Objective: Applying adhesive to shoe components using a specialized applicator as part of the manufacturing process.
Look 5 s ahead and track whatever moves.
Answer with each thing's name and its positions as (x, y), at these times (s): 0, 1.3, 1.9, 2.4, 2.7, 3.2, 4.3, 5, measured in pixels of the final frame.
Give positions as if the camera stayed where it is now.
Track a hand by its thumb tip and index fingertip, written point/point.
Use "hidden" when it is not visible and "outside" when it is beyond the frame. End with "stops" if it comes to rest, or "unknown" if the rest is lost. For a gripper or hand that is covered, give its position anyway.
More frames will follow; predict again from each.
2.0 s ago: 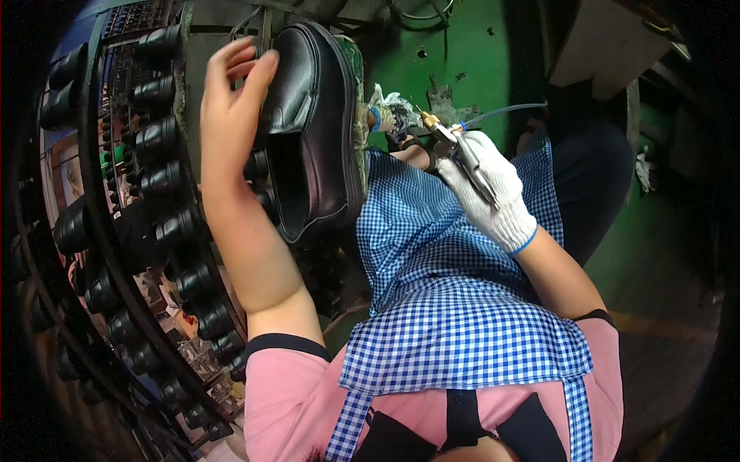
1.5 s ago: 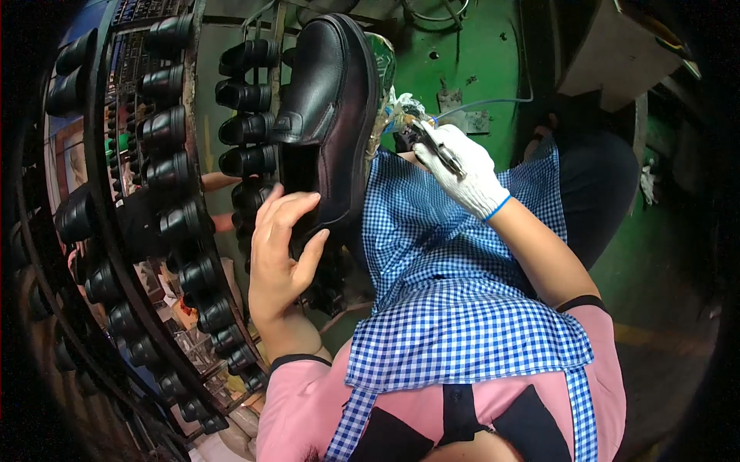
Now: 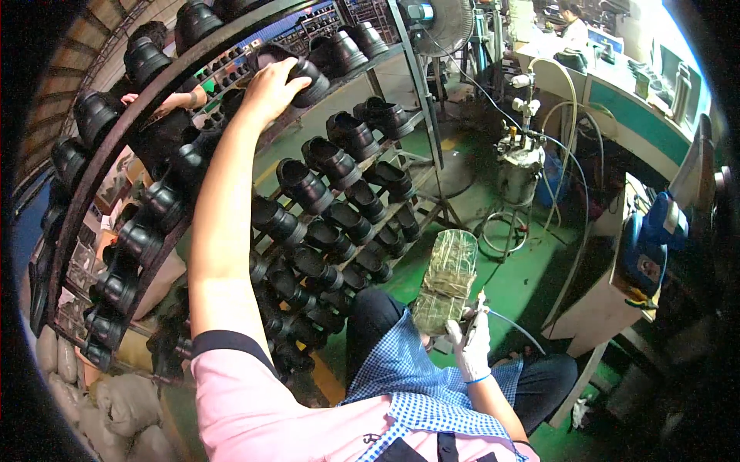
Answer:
metal adhesive applicator gun: (475, 320) (468, 322) (484, 363) (478, 364) (475, 372) (494, 366) (470, 310) (464, 348)
black leather loafer: (235, 104) (456, 280) (461, 286) (464, 286) (466, 286) (482, 289) (427, 264) (427, 274)
tape-wrapped rotating shoe stand: (446, 281) (446, 281) (456, 293) (458, 295) (461, 295) (472, 281) (439, 288) (447, 271)
left hand: (306, 82)/(292, 66) (419, 347)/(433, 328) (423, 340)/(446, 336) (426, 341)/(450, 337) (430, 339)/(454, 335) (454, 320)/(492, 308) (392, 253)/(388, 228) (381, 325)/(416, 310)
right hand: (448, 326)/(479, 296) (457, 327)/(465, 318) (473, 363)/(470, 359) (464, 367)/(471, 362) (460, 378)/(469, 371) (480, 369)/(490, 364) (456, 310)/(466, 302) (452, 350)/(461, 347)

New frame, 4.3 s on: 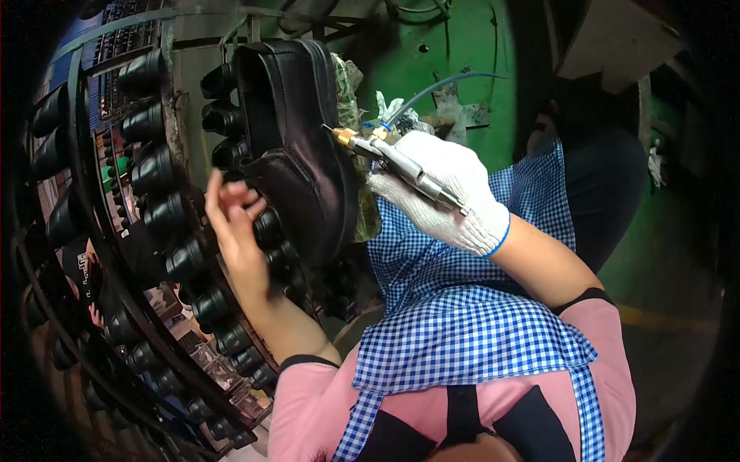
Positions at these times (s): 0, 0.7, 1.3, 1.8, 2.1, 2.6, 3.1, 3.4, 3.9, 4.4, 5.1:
metal adhesive applicator gun: (397, 163) (434, 219) (474, 247) (487, 244) (493, 221) (459, 141) (403, 148) (397, 170) (405, 216) (421, 253) (458, 217)
black leather loafer: (297, 148) (300, 167) (325, 172) (338, 165) (354, 156) (342, 133) (310, 158) (309, 166) (306, 164) (309, 157) (324, 157)
tape-wrapped rotating shoe stand: (353, 144) (338, 119) (351, 126) (354, 123) (355, 105) (377, 157) (362, 158) (361, 166) (361, 144) stops
left hand: (239, 200)/(220, 170) (320, 260)/(325, 227) (351, 247)/(375, 209) (367, 227)/(401, 167) (377, 201)/(392, 126) (353, 109)/(328, 53) (316, 62)/(269, 59) (304, 56)/(263, 62) (302, 52)/(261, 57) (301, 47)/(259, 49) (366, 262)/(341, 238)
right hand: (374, 183)/(380, 157) (417, 235)/(428, 222) (459, 266)/(469, 243) (470, 263)/(484, 238) (467, 237)/(483, 213) (428, 156)/(435, 135) (380, 160)/(390, 144) (379, 182)/(389, 167) (382, 231)/(398, 210) (402, 267)/(414, 247) (437, 235)/(435, 221)

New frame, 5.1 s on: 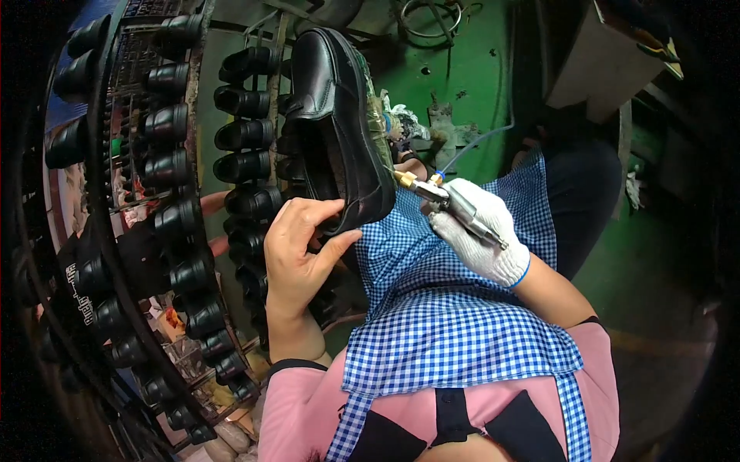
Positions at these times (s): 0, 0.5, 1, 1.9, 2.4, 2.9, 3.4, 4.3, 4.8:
metal adhesive applicator gun: (451, 204) (441, 215) (465, 157) (441, 134) (445, 136) (428, 133) (432, 127) (466, 131) (471, 141)
black leather loafer: (338, 129) (337, 129) (336, 131) (335, 148) (138, 257) (75, 229) (72, 229) hidden hidden
black leather loafer: hidden hidden hidden hidden (88, 301) (88, 301) (86, 289) (331, 132) (331, 132)
left hand: (360, 238)/(340, 209) (353, 232)/(339, 218) (350, 225)/(339, 215) (343, 245)/(333, 235) (229, 337)/(202, 346) (74, 213)/(68, 212) (87, 273)/(79, 278) (221, 278)/(261, 265) (292, 256)/(250, 255)
right hand: (430, 219)/(429, 207) (420, 235)/(427, 219) (437, 173)/(436, 148) (392, 156)/(413, 129) (421, 149)/(426, 100) (404, 157)/(423, 92) (407, 147)/(419, 85) (432, 152)/(439, 125) (441, 158)/(454, 121)

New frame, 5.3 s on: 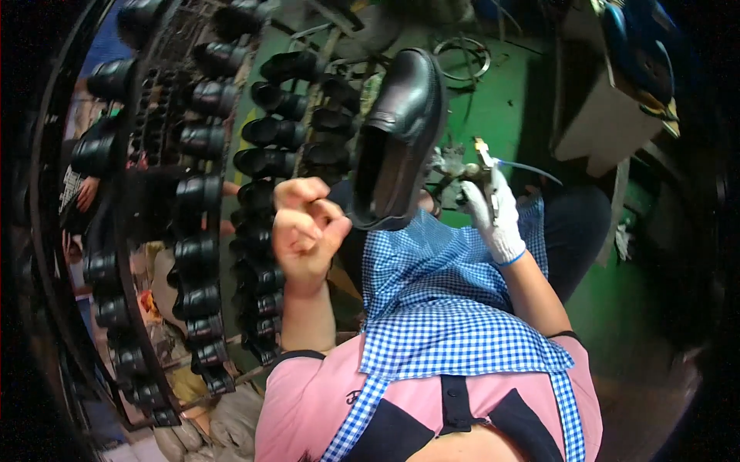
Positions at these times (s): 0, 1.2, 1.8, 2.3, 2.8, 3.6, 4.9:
metal adhesive applicator gun: (487, 179) (496, 234) (492, 228) (495, 246) (510, 190) (472, 119) (415, 170)
black leather loafer: (398, 139) (420, 135) (429, 131) (430, 132) (437, 126) (377, 119) (352, 127)
tape-wrapped rotating shoe stand: (372, 98) hidden (449, 145) (451, 145) (427, 149) (397, 153) (396, 141)
left hand: (349, 226)/(318, 231) (385, 226)/(418, 215) (397, 219)/(429, 208) (401, 211)/(434, 198) (443, 146)/(464, 109) (422, 64)/(392, 36) (349, 174)/(307, 134)
right hand: (465, 186)/(476, 162) (478, 242)/(476, 231) (471, 240)/(479, 233) (474, 252)/(481, 244) (485, 192)/(491, 185) (447, 118)/(453, 126) (396, 177)/(411, 168)

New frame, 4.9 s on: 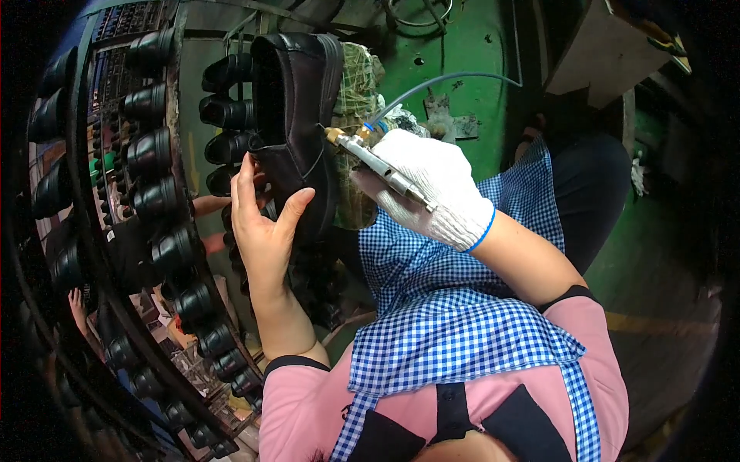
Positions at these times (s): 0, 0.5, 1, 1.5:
metal adhesive applicator gun: (379, 166) (403, 203) (461, 230) (500, 232)
black leather loafer: (295, 133) (294, 156) (313, 179) (343, 175)
tape-wrapped rotating shoe stand: (356, 127) (349, 128) (360, 136) (369, 117)
left hand: (307, 188)/(251, 156) (307, 234)/(263, 190) (344, 258)/(348, 224) (378, 232)/(414, 181)
right hand: (358, 182)/(374, 165) (382, 220)/(391, 200) (442, 251)/(442, 229) (476, 250)/(484, 232)

